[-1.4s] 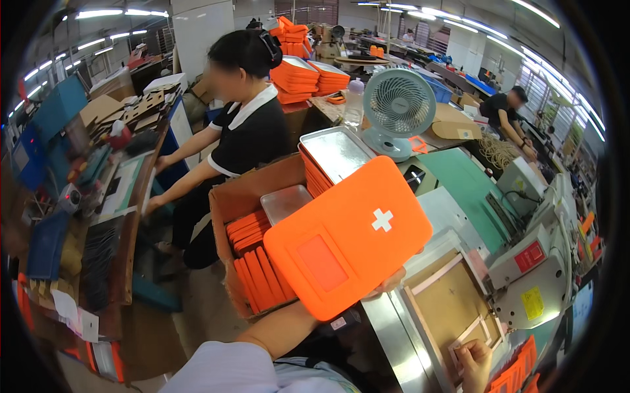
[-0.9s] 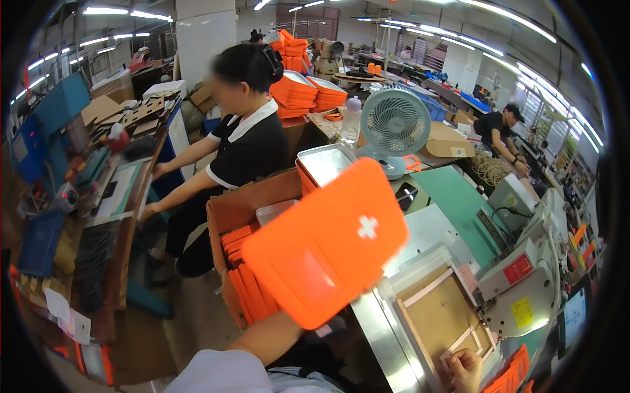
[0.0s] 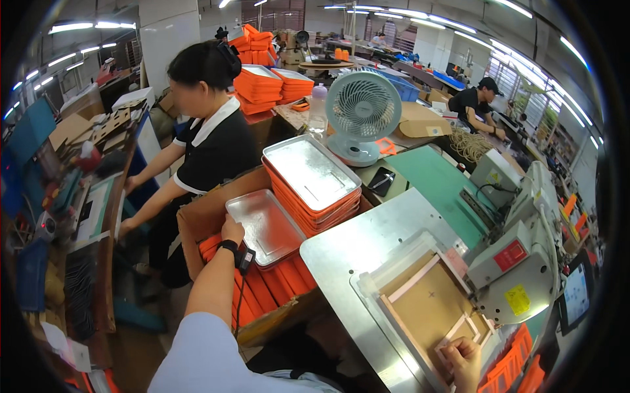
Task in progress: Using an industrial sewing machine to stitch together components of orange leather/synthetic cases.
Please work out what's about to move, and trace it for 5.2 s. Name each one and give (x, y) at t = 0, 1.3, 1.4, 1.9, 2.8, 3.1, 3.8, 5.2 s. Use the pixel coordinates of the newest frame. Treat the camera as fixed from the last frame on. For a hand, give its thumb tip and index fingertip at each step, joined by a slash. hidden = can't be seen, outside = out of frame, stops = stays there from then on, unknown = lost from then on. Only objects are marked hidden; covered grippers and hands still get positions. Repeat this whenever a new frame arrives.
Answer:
orange-bordered clear window pocket: hidden (499, 384) (499, 384) (496, 391) (460, 344) stops
left hand: (238, 224)/(229, 214) (436, 300)/(430, 306) (437, 279)/(435, 287) (425, 312)/(435, 312) (429, 341)/(443, 344) (428, 348)/(441, 345) (430, 347)/(441, 344) (428, 350)/(442, 355)
right hand: (454, 343)/(449, 346) outside/(479, 384) outside outside (462, 335)/(476, 316) (468, 343)/(471, 326) (465, 337)/(472, 327) (442, 369)/(466, 343)

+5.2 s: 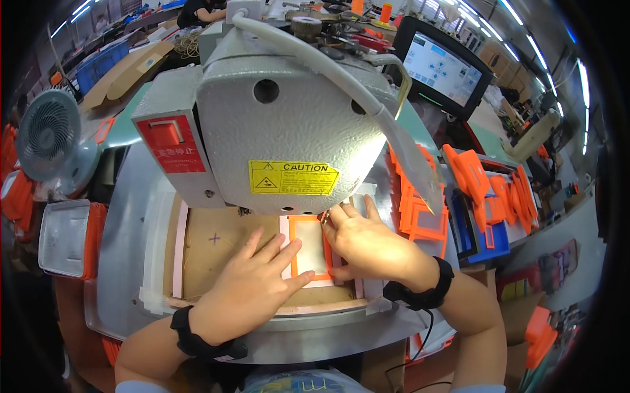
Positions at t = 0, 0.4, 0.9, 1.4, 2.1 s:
orange case shell with silver lining: (433, 339) (433, 339) (433, 339) (433, 339) (431, 311)
left hand: (284, 287)/(310, 273) (299, 294)/(322, 276) (269, 287)/(296, 268) (277, 281)/(297, 270) (243, 270)/(271, 261)
right hand: (336, 273)/(331, 225) (335, 270)/(326, 224) (334, 272)/(329, 225) (345, 265)/(344, 219) (414, 347)/(420, 344)

